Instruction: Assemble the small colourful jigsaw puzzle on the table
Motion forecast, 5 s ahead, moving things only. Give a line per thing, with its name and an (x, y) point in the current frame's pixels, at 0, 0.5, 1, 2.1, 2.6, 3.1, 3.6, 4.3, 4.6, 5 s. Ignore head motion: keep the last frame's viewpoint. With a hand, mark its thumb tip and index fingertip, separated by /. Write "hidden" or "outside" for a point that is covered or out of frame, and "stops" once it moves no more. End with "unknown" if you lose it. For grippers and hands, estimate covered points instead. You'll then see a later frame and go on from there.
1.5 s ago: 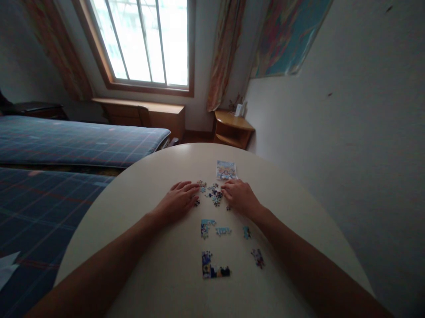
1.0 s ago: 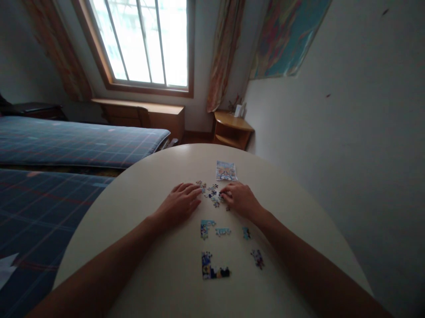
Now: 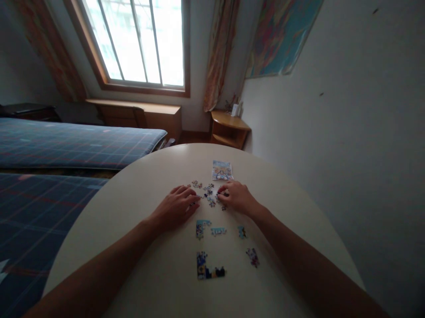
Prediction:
dark blue jigsaw piece: (218, 195) (218, 195) (237, 241) (234, 268) (231, 268) (230, 269) (230, 272) (231, 277) stops
left hand: (198, 205)/(201, 201) (201, 211)/(205, 206) (217, 272)/(228, 229) (217, 275)/(227, 227) (217, 275)/(226, 228) (215, 273)/(225, 227) (215, 273)/(225, 228) (216, 252)/(223, 224) (209, 230)/(215, 206) (209, 224)/(215, 204)
right hand: (219, 195)/(219, 193) (219, 196)/(216, 193) (239, 241)/(233, 238) (235, 274)/(229, 265) (229, 272)/(225, 264) (227, 273)/(224, 265) (229, 274)/(224, 278) (239, 218)/(235, 218) (228, 201)/(226, 194) (222, 205)/(218, 198)

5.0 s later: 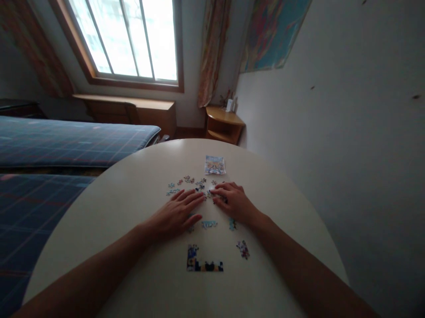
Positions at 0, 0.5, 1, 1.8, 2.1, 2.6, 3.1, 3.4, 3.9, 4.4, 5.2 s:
light multicoloured jigsaw piece: hidden (209, 197) (195, 229) (193, 233) (193, 233) (199, 223) (202, 212) (202, 205) (203, 210) (200, 222) (193, 233)
left hand: (201, 217)/(207, 198) (189, 223)/(197, 198) (191, 224)/(197, 198) (191, 224)/(199, 198) (191, 224)/(199, 198) (191, 224)/(199, 198) (199, 214)/(198, 212) (197, 208)/(198, 206) (200, 212)/(198, 211) (190, 218)/(195, 208) (189, 223)/(195, 216)
right hand: (214, 199)/(210, 192) (211, 197)/(210, 197) (200, 231)/(195, 231) (197, 235)/(195, 233) (197, 235)/(197, 234) (201, 220)/(203, 225) (206, 210)/(204, 212) (205, 210)/(201, 206) (206, 213)/(203, 207) (202, 226)/(198, 221) (195, 238)/(194, 233)

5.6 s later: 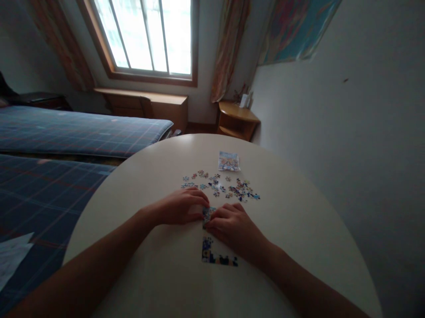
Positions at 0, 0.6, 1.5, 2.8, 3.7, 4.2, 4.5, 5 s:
left hand: (203, 218)/(209, 212) (188, 189)/(189, 186) (193, 188)/(195, 184) (187, 184)/(188, 183) (186, 183)/(188, 180) (179, 178)/(181, 178) (184, 180)/(185, 178) (204, 223)/(210, 206)
right hand: (206, 229)/(208, 229) (221, 218)/(216, 214) (221, 207)/(216, 197) (234, 197)/(229, 194) (221, 187)/(219, 184) (220, 179)/(217, 176) (220, 181)/(219, 180) (219, 183)/(217, 181)

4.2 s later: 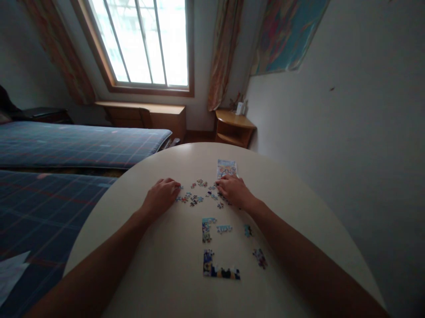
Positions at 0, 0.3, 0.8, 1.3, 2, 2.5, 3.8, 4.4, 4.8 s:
multicoloured jigsaw edge piece: hidden (220, 188) (218, 192) (208, 239) stops
left hand: (178, 188)/(180, 187) (183, 190)/(184, 188) (204, 234)/(209, 216) (205, 233)/(210, 220) (205, 232)/(209, 219) (204, 232)/(209, 219) (206, 232)/(210, 219) (206, 234)/(210, 219) (206, 238)/(212, 217)
right hand: (219, 187)/(216, 184) (219, 190)/(218, 188) (219, 191)/(216, 189) (211, 239)/(211, 242) (208, 239)/(204, 242) (208, 240)/(204, 244) (210, 246)/(209, 247) (212, 249)/(209, 251) (216, 253)/(216, 251)

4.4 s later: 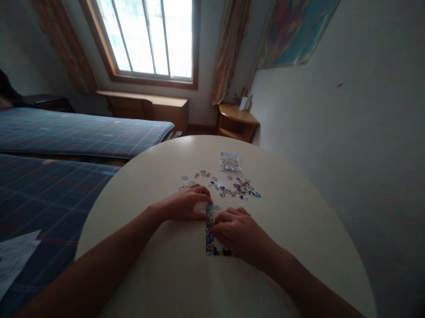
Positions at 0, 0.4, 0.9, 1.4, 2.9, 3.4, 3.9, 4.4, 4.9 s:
L-shaped dark blue jigsaw section: (212, 247) (212, 247) (212, 247) (212, 247) (212, 243) (211, 243) (211, 245) (208, 255) (210, 261)
right hand: (214, 233)/(211, 235) (217, 237)/(217, 235) (216, 229)/(217, 233) (215, 230)/(216, 233) (216, 231)/(216, 231) (214, 229)/(214, 232) (218, 232)/(217, 234) (217, 250)/(218, 254) (215, 243)/(218, 245)

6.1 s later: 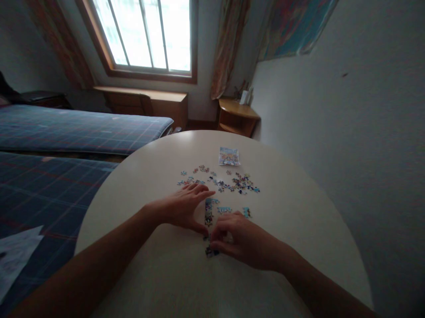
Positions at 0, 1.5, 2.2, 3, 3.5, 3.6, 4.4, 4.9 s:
right hand: (211, 247)/(212, 248) (214, 258)/(214, 243) (215, 259)/(212, 246) (214, 259)/(212, 244) (214, 259)/(212, 246) (213, 259)/(212, 248) (212, 264)/(209, 259) (209, 262)/(204, 246)

